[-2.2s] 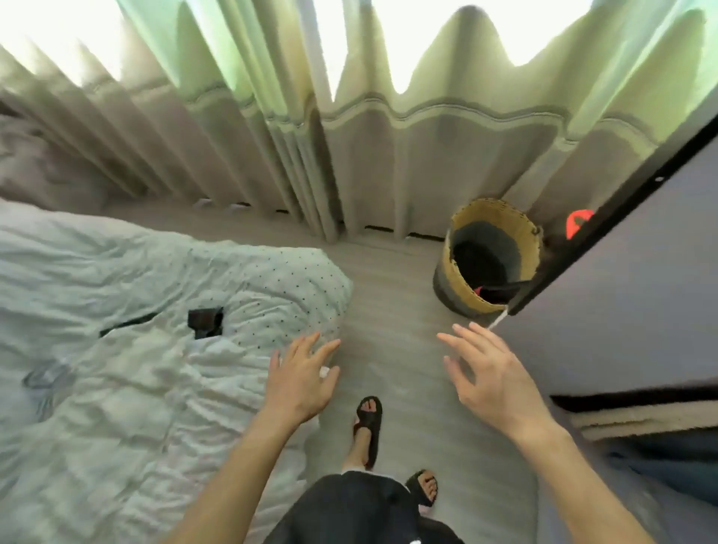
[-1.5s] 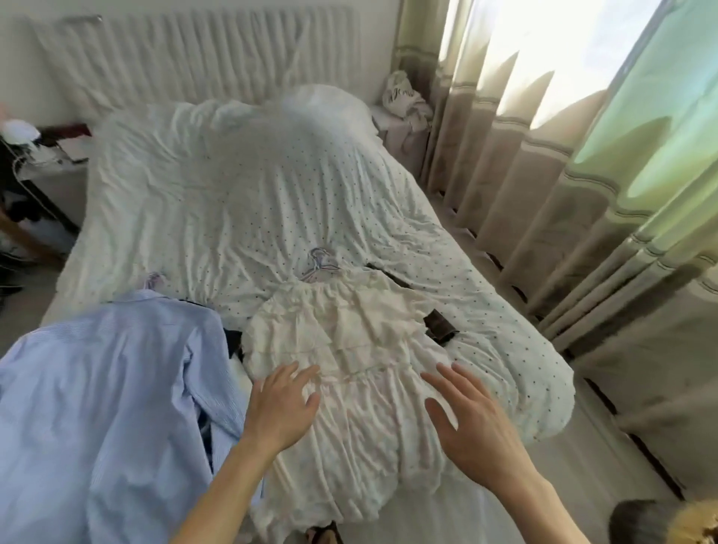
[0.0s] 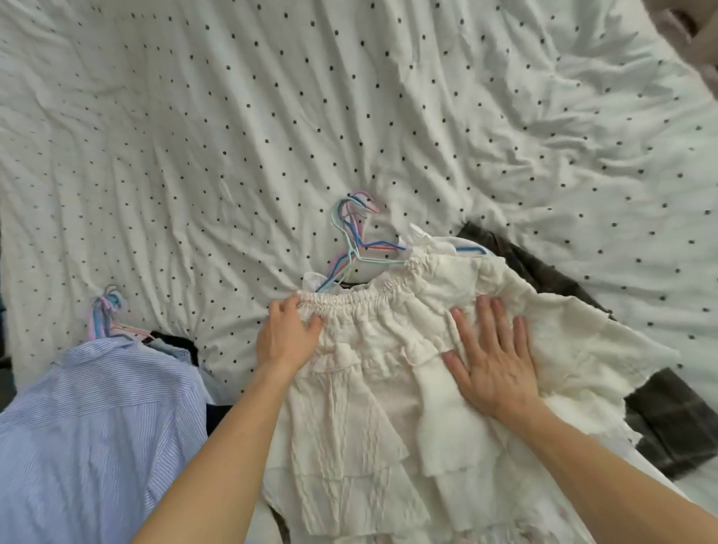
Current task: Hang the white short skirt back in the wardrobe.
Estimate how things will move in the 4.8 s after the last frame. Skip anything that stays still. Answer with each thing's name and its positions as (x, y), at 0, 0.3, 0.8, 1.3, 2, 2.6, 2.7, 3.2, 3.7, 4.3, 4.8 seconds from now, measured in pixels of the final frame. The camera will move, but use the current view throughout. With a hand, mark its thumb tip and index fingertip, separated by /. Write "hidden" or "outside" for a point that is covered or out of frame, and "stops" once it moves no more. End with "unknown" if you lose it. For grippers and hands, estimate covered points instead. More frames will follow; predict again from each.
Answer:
cream tiered short skirt on mint hanger: (409, 387) (410, 385) (460, 442) outside hidden hidden hidden hidden hidden hidden hidden
left hand: (318, 314)/(296, 298) (313, 317)/(303, 303) (363, 446)/(358, 402) unknown
right hand: (450, 353)/(461, 309) (448, 350)/(461, 308) (454, 449)/(451, 419) unknown

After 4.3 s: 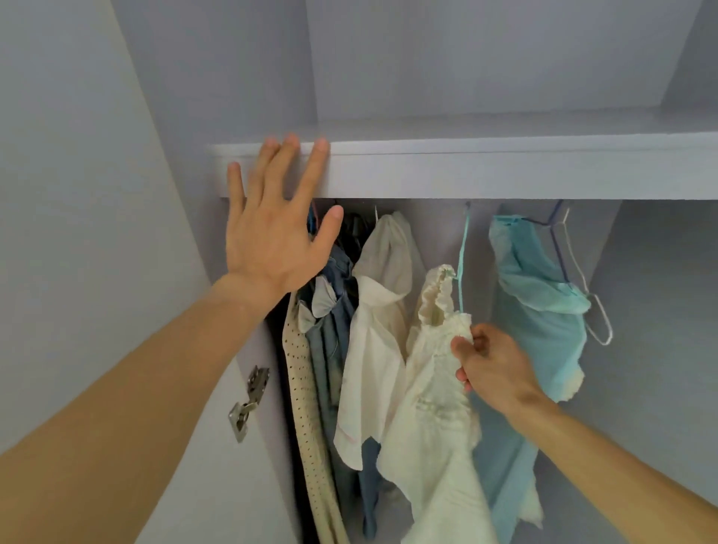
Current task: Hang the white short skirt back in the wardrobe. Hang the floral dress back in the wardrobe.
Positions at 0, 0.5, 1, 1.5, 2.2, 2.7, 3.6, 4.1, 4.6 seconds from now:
cream tiered short skirt on mint hanger: (435, 421) (399, 362) (377, 360) (393, 359) stops
left hand: (332, 206)/(314, 142) (335, 187)/(315, 137) (336, 190)/(315, 136) (341, 199)/(319, 132) outside unknown
right hand: (461, 340)/(462, 351) (406, 268)/(405, 274) (375, 278)/(385, 274) (411, 326)/(429, 292) outside unknown

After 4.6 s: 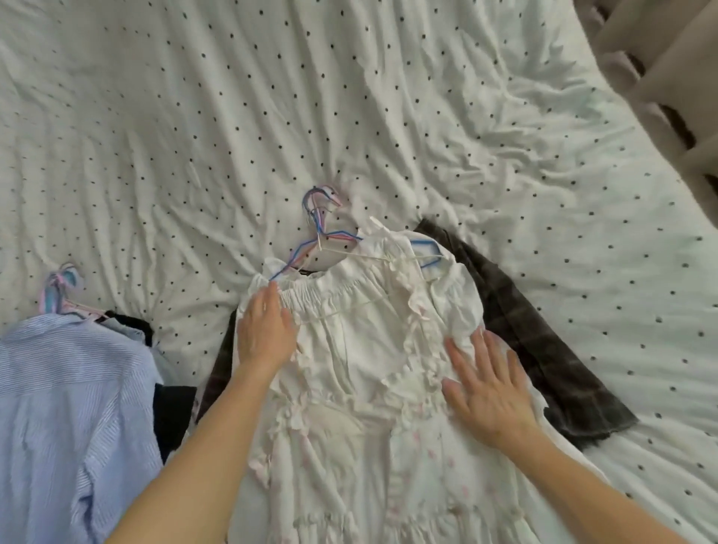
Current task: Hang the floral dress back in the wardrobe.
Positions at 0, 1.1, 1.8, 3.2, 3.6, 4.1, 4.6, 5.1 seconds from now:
floral strap dress on white hanger: (370, 432) (418, 392) outside hidden hidden outside hidden hidden
left hand: (285, 310)/(269, 284) outside unknown
right hand: (448, 376)/(456, 335) outside unknown

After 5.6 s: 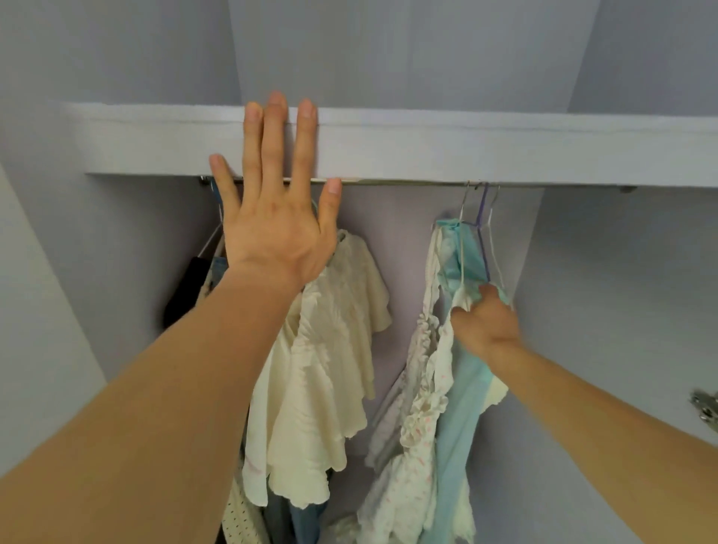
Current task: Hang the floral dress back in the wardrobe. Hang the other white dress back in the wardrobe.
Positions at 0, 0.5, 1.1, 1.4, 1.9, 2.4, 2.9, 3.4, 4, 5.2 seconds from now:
floral strap dress on white hanger: (415, 421) (422, 471) stops
left hand: (330, 180)/(298, 110) (350, 238)/(325, 154) unknown
right hand: (461, 310)/(479, 289) outside unknown

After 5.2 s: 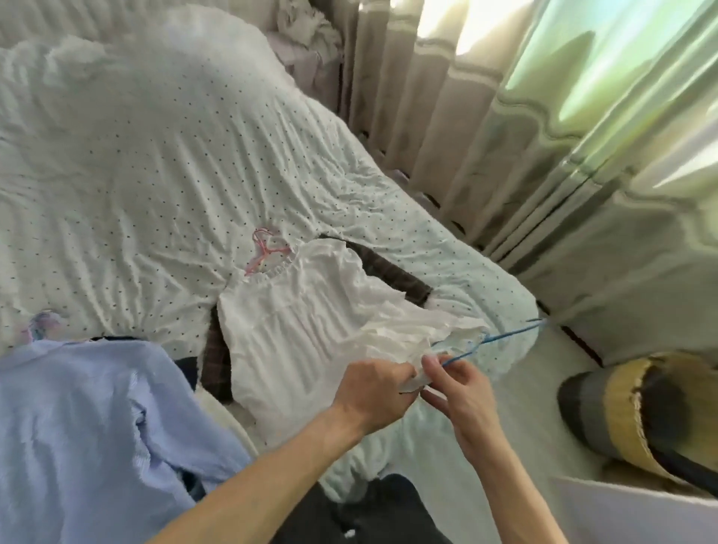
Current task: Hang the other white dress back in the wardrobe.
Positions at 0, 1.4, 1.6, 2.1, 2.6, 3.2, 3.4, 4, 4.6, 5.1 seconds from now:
plain white skirt on blue hanger: (393, 348) outside outside outside outside outside outside outside outside outside

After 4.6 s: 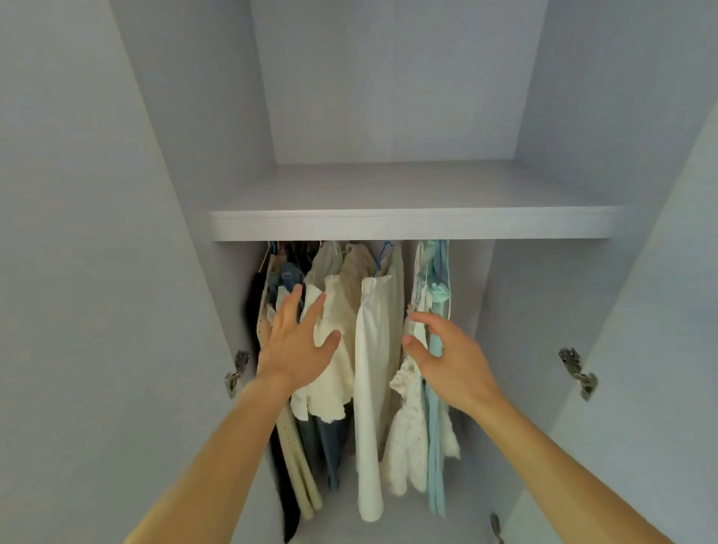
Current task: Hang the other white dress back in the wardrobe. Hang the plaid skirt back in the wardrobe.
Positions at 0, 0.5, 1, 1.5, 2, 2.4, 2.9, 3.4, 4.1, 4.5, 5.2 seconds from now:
left hand: (337, 328)/(320, 289) outside outside unknown
right hand: (407, 335)/(409, 311) outside outside unknown

